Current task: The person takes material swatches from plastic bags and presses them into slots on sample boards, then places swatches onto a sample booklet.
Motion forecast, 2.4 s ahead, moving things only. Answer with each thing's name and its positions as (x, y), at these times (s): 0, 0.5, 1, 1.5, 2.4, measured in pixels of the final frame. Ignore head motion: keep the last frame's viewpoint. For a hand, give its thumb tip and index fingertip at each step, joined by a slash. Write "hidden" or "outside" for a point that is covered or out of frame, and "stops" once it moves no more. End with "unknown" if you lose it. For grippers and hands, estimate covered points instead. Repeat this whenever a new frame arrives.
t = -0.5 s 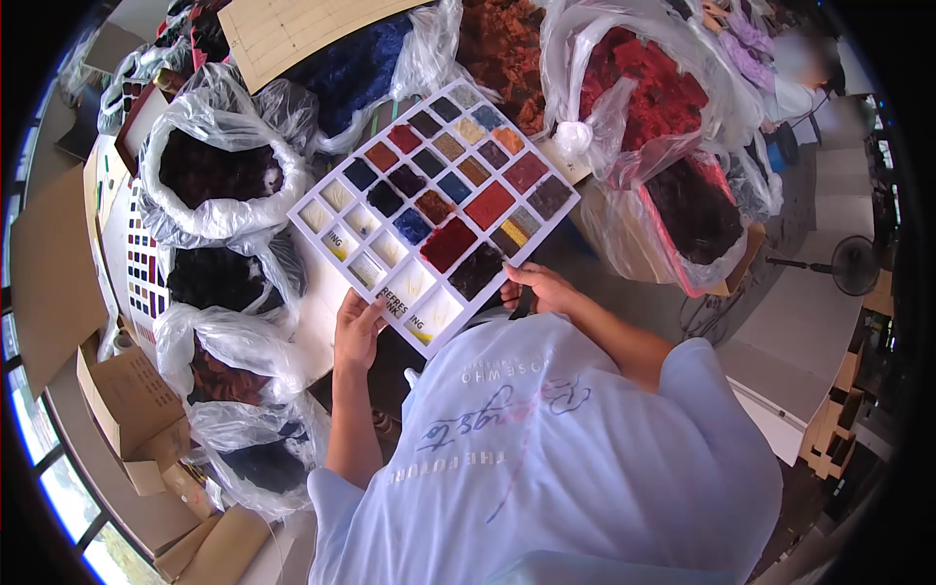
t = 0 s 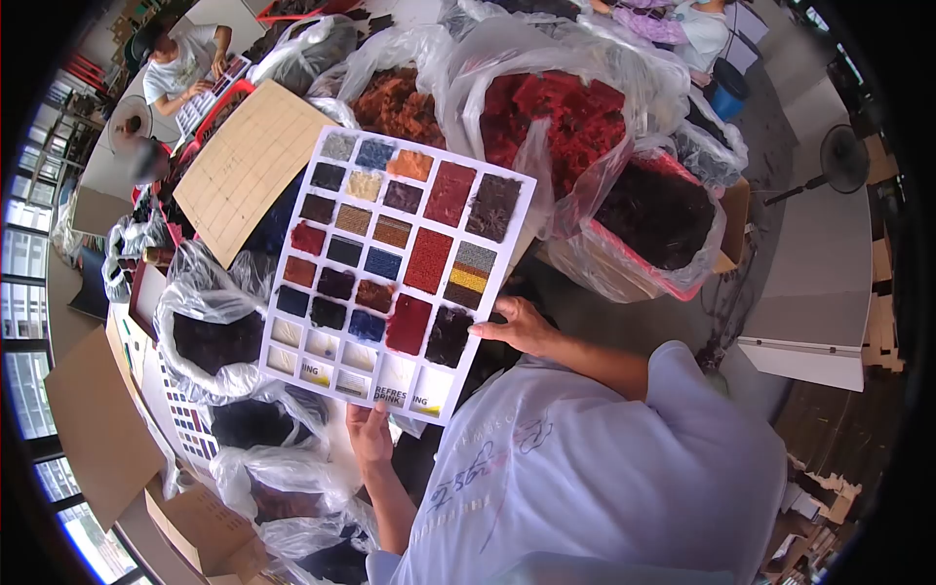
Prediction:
white sample board with colored swatches: (395, 272) (556, 56) (597, 69) (591, 95) (409, 332)
left hand: (383, 403)/(371, 383) (521, 149)/(516, 151) (506, 229)/(503, 237) (480, 259)/(474, 266) outside
right hand: (474, 330)/(467, 314) (593, 112)/(594, 107) (615, 105)/(619, 98) (602, 120)/(606, 119) (346, 451)/(346, 443)

